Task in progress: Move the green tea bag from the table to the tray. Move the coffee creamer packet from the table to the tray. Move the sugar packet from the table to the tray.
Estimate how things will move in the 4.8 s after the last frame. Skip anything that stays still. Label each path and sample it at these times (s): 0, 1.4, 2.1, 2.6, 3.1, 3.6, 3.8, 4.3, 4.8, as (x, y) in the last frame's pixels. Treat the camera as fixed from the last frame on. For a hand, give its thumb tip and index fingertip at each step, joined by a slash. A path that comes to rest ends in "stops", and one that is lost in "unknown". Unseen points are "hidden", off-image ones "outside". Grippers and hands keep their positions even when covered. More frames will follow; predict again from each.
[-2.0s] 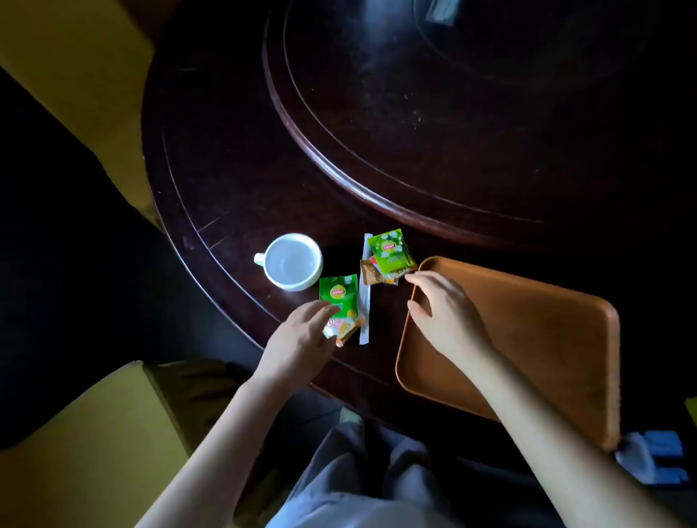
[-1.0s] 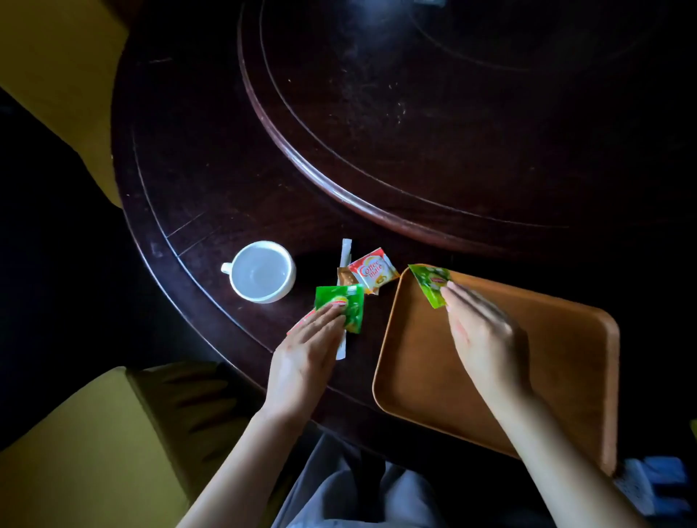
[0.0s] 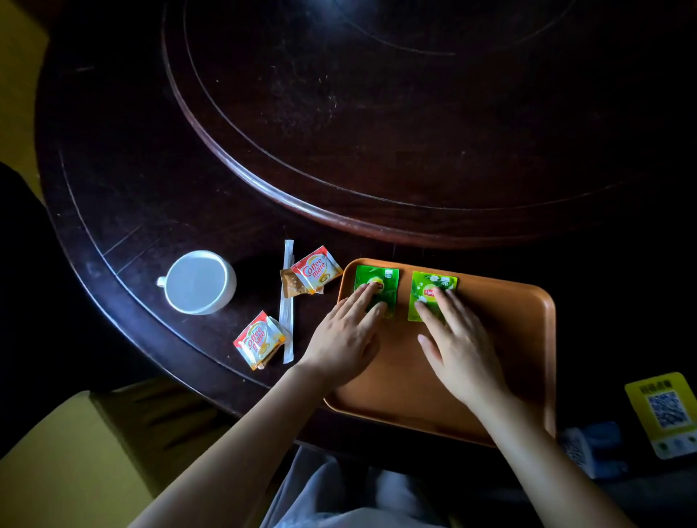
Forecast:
Coffee-mate creamer packet: (259, 339) (264, 334) (362, 348) stops
Coffee-mate creamer packet: (317, 268) (320, 268) (429, 356) stops
brown and white sugar packet: (268, 354) (268, 354) (268, 354) (268, 354) (268, 354) (267, 342) (269, 340) (313, 365) (367, 395)
brown and white sugar packet: (298, 283) (298, 283) (298, 283) (298, 283) (298, 283) (303, 280) (303, 280) (375, 338) (413, 401)
left hand: (375, 334)/(380, 304) (268, 352)/(268, 337) (361, 366)/(367, 353) (366, 384)/(378, 354) (361, 375)/(363, 338) (267, 369)/(268, 346) (263, 357)/(263, 357) (301, 374)/(307, 371) (366, 423)/(365, 386)
right hand: (423, 333)/(422, 306) (342, 287)/(338, 285) (441, 378)/(437, 370) (416, 389)/(417, 361) (417, 368)/(416, 340) (327, 304)/(316, 287) (327, 294)/(320, 291) (392, 354)/(389, 351) (427, 424)/(429, 407)

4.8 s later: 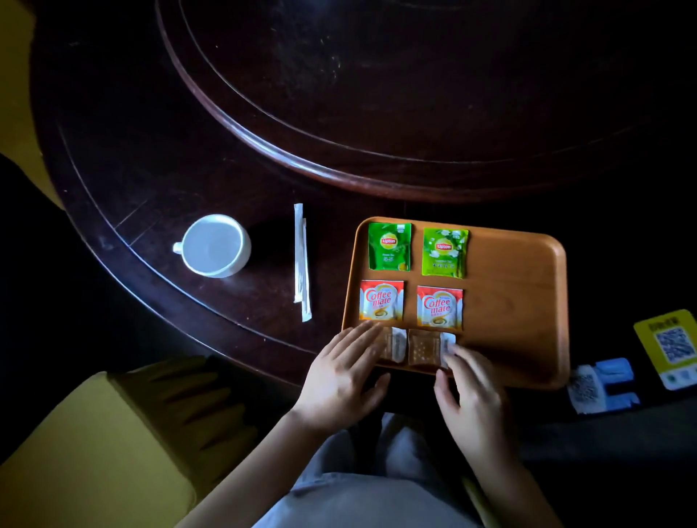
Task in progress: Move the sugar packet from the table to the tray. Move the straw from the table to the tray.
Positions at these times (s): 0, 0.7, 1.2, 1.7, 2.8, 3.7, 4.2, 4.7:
white paper-wrapped straw: (298, 253) (298, 253) (298, 253) (298, 253) (303, 245) (489, 305) (482, 306) (482, 306)
white paper-wrapped straw: (305, 270) (305, 270) (305, 270) (304, 269) (342, 260) (531, 312) (524, 314) (524, 314)
left hand: (387, 368)/(385, 336) (400, 398)/(398, 349) (356, 350)/(351, 312) (290, 275)/(280, 268) (296, 270)/(297, 271) (488, 332)/(491, 336) (505, 328)/(499, 304) (509, 347)/(514, 288)
right hand: (446, 367)/(446, 354) (415, 383)/(417, 358) (394, 358)/(399, 327) (297, 299)/(315, 285) (349, 292)/(346, 299) (530, 342)/(529, 348) (548, 342)/(557, 321) (534, 345)/(528, 311)

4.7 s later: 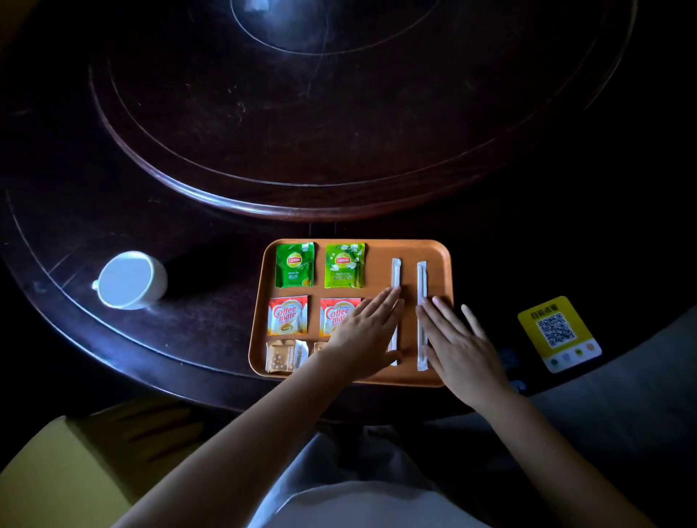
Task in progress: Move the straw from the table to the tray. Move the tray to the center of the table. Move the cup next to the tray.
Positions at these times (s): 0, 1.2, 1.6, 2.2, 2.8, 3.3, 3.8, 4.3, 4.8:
brown rectangular tray: (353, 311) (353, 311) (354, 312) (322, 263) (318, 145) (325, 134) stops
left hand: (403, 348)/(404, 292) (259, 309)/(253, 305) (261, 319)/(266, 308) (209, 290)/(217, 267) (220, 168)/(225, 151) (234, 155)/(240, 143) (238, 156)/(239, 145) (197, 171)/(205, 166) (108, 279)/(106, 262)
right hand: (425, 343)/(425, 312) (445, 316)/(454, 293) (449, 323)/(452, 299) (430, 267)/(428, 238) (409, 146)/(411, 121) (411, 134)/(411, 112) (412, 139)/(415, 115) (372, 155)/(372, 143) (268, 275)/(265, 251)

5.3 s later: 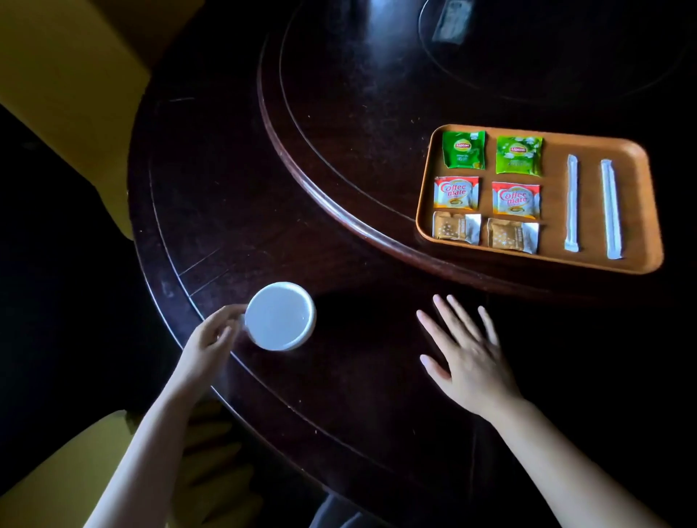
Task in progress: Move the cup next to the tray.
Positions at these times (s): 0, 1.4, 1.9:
white cup: (280, 317) (390, 153) (393, 154)
left hand: (242, 321)/(260, 311) (357, 146)/(360, 151) (363, 148)/(364, 153)
right hand: (424, 356)/(422, 313) (400, 342)/(398, 293) (399, 341)/(399, 293)

